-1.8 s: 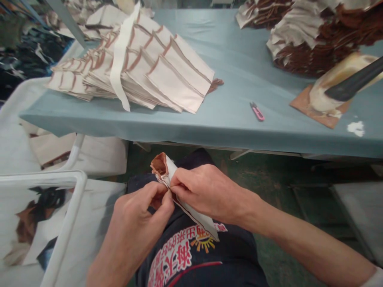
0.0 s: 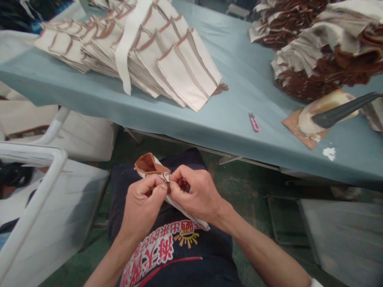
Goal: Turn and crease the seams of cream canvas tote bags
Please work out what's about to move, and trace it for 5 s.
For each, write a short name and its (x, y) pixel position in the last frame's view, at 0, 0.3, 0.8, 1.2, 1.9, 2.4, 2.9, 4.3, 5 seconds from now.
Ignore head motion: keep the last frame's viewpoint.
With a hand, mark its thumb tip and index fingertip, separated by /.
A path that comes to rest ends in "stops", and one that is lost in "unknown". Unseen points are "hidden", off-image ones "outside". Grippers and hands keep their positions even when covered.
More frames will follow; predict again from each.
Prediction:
cream canvas bag with brown lining: (168, 191) (171, 192) (173, 190) (171, 188) (169, 187) (168, 187) (167, 184) (161, 189) (150, 178)
left hand: (167, 187)/(160, 202) (172, 192)/(165, 208) (167, 193)/(166, 213) (162, 184)/(152, 203) (162, 188)/(159, 210) (161, 185)/(158, 202) (164, 193)/(164, 213) (149, 181)/(144, 201) (147, 190)/(152, 216)

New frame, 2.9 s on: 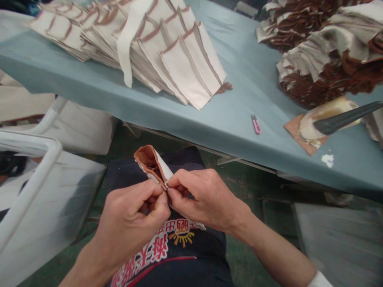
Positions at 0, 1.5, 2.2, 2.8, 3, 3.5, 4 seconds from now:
cream canvas bag with brown lining: (165, 183) (158, 188) (148, 176) (155, 184) (155, 179) (153, 179) (147, 196)
left hand: (161, 192)/(160, 213) (146, 179)/(140, 200) (144, 189)/(148, 216) (146, 192)/(152, 195) (153, 193)/(158, 203) (160, 186)/(160, 203) (152, 183)/(146, 203)

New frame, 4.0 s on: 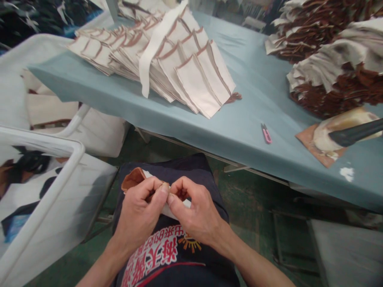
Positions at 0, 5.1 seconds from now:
long cream tape backing strip: (154, 44) (290, 22)
right hand: (167, 195)/(173, 202) outside

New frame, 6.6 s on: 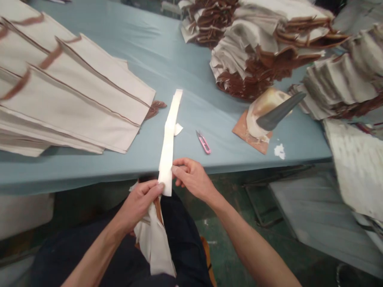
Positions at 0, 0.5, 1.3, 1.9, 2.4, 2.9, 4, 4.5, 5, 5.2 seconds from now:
cream canvas bag with brown lining: (154, 235) (154, 235) (154, 235) (154, 235) (154, 235) (154, 235) outside outside outside outside
long cream tape backing strip: (169, 142) (172, 143) (169, 134) (168, 127) (167, 130) (163, 132) (152, 159) stops
white tape strip: hidden hidden (176, 154) (169, 128) (169, 64) (125, 16) outside hidden outside outside
left hand: (170, 184)/(164, 198) (175, 184)/(163, 204) (147, 184)/(147, 175) (163, 165)/(165, 161) (160, 169)/(168, 162) (157, 163)/(166, 161) outside outside unknown
right hand: (169, 168)/(169, 166) (176, 193)/(172, 195) (184, 143)/(184, 150) (172, 97)/(177, 116) (189, 21)/(188, 25) outside/(122, 7) outside/(120, 257) unknown

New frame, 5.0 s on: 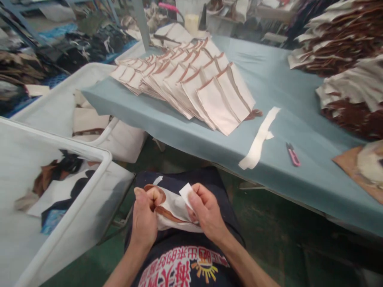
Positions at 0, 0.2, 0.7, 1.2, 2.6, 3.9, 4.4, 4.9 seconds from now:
cream canvas bag with brown lining: (170, 210) (165, 217) (162, 219) (172, 209) (175, 204) hidden hidden (159, 215)
white tape strip: (188, 195) (176, 208) (183, 203) (198, 214) (194, 204) hidden hidden (175, 218)
left hand: (136, 188)/(155, 211) (140, 205)/(151, 227) (158, 223)/(158, 236) (175, 193)/(178, 215) (179, 197)/(177, 215) unknown
right hand: (188, 188)/(190, 201) (176, 203)/(180, 215) (180, 199)/(186, 210) (188, 213)/(204, 229) (186, 201)/(196, 210) unknown

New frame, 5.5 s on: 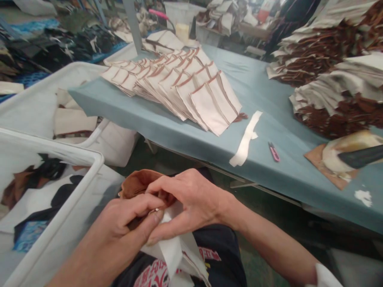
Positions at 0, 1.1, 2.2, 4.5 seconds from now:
cream canvas bag with brown lining: (168, 227) (173, 216) (180, 220) hidden
white tape strip: (172, 247) (179, 238) (191, 255) hidden
left hand: (162, 207)/(163, 227) (163, 213)/(178, 214) (182, 225)/(175, 238) (161, 101)/(159, 99)
right hand: (139, 248)/(145, 207) (175, 191)/(186, 215) (190, 224)/(191, 231) (205, 142)/(205, 146)

